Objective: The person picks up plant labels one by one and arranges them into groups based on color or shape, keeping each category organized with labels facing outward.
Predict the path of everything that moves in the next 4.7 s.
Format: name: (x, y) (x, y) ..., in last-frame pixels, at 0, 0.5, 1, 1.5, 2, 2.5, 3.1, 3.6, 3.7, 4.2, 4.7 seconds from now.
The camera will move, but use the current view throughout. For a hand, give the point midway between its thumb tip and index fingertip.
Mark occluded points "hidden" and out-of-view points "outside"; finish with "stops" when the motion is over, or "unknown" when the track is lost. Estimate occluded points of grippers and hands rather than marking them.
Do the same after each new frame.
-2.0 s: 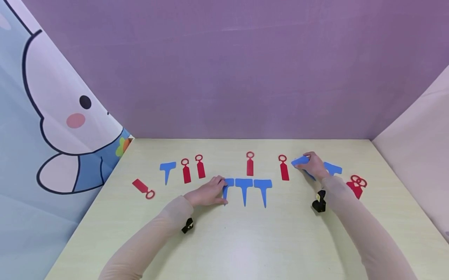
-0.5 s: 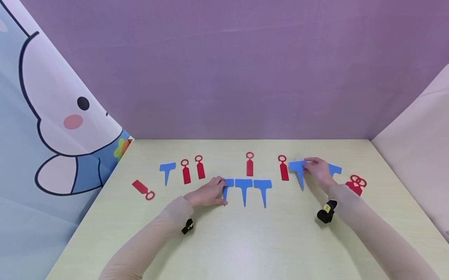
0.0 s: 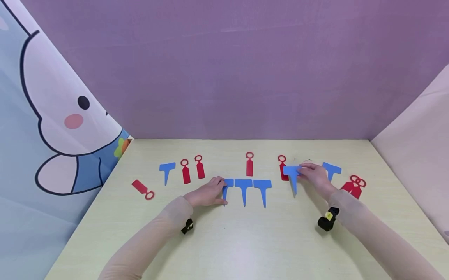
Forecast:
blue T-shaped plant label: (293, 175) (289, 181) (286, 186) (284, 188) stops
right hand: (298, 167) (295, 173) (292, 177) (289, 179) (287, 181) (285, 183) (285, 183) (295, 178) (297, 177) (309, 172) (321, 168)

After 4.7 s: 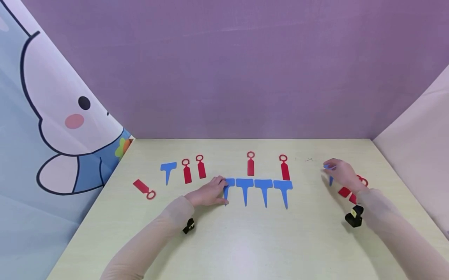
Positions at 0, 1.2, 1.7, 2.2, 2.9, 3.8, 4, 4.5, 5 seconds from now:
blue T-shaped plant label: (331, 171) (333, 171) (332, 170) (332, 170) (332, 170) (328, 172) (325, 173) (320, 176) (314, 179)

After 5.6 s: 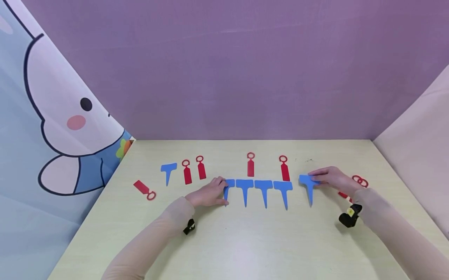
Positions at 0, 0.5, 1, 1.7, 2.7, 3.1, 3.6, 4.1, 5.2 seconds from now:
right hand: (309, 177) (306, 180) (304, 182) (303, 185) (306, 187) (305, 191) (303, 196) stops

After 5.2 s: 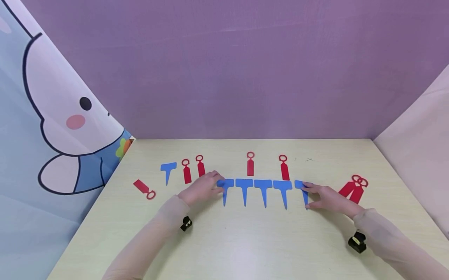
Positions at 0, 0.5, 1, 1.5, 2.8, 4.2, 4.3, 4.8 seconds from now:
left hand: (223, 186) (207, 176) (190, 170) (177, 167) (164, 166) stops

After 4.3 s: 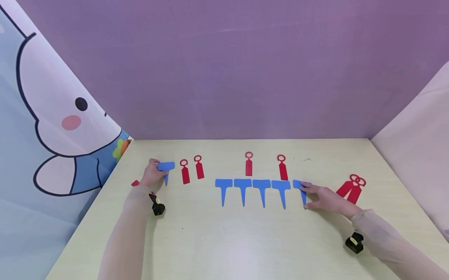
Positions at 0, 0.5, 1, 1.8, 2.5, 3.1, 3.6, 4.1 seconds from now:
blue T-shaped plant label: (166, 170) (168, 170) (173, 170) (187, 176) (199, 183) (203, 187) stops
left hand: (161, 167) (161, 164) (165, 164) (180, 170) (193, 176) (197, 179) stops

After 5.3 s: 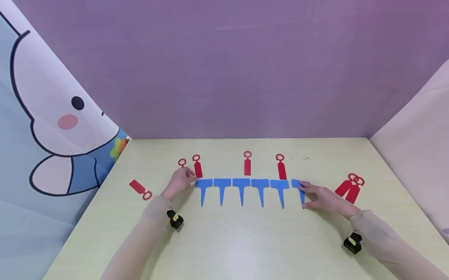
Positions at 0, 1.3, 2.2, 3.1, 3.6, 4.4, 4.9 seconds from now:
left hand: (194, 178) (162, 179) (145, 185) (141, 190) stops

